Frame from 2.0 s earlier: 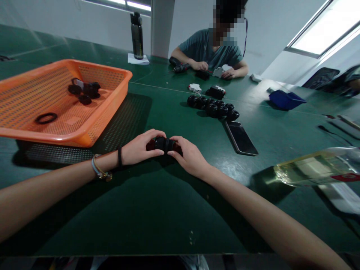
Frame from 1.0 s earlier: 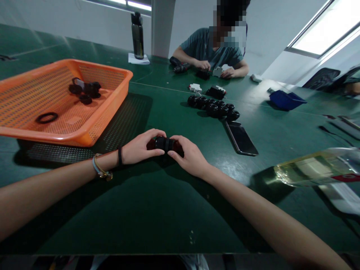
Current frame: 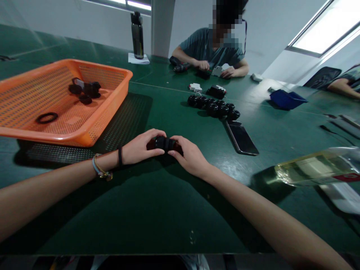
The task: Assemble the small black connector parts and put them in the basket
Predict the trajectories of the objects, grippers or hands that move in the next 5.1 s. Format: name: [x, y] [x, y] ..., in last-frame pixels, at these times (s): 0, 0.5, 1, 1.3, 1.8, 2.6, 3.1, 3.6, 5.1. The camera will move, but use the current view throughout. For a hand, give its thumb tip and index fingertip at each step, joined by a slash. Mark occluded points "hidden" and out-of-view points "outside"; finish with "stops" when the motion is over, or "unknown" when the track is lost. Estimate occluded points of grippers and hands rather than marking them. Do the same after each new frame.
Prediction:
small black connector assembly: [165, 143] [165, 143] [165, 143] [165, 143] [165, 143] [166, 147] [167, 152] stops
left hand: [164, 151]/[166, 139] [165, 151]/[166, 140] [165, 151]/[166, 140] [165, 150]/[166, 139] [165, 152]/[166, 140] [166, 155]/[167, 140] [169, 161]/[169, 146] stops
right hand: [170, 152]/[168, 142] [169, 151]/[168, 142] [169, 150]/[168, 143] [169, 152]/[168, 140] [169, 151]/[168, 142] [165, 158]/[165, 139] [166, 165]/[167, 145] [164, 161]/[168, 145] [169, 156]/[169, 145]

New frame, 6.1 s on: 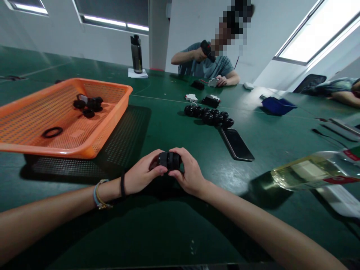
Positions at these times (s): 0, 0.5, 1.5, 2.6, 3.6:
small black connector assembly: [168, 160] [167, 160] [164, 162] [168, 150] [163, 150]
left hand: [171, 167]/[166, 166] [170, 170]/[167, 158] [157, 148]/[163, 158] [159, 139]/[164, 148] [153, 141]/[160, 148]
right hand: [168, 175]/[167, 154] [169, 166]/[168, 154] [158, 174]/[159, 155] [162, 155]/[165, 145] [161, 155]/[162, 145]

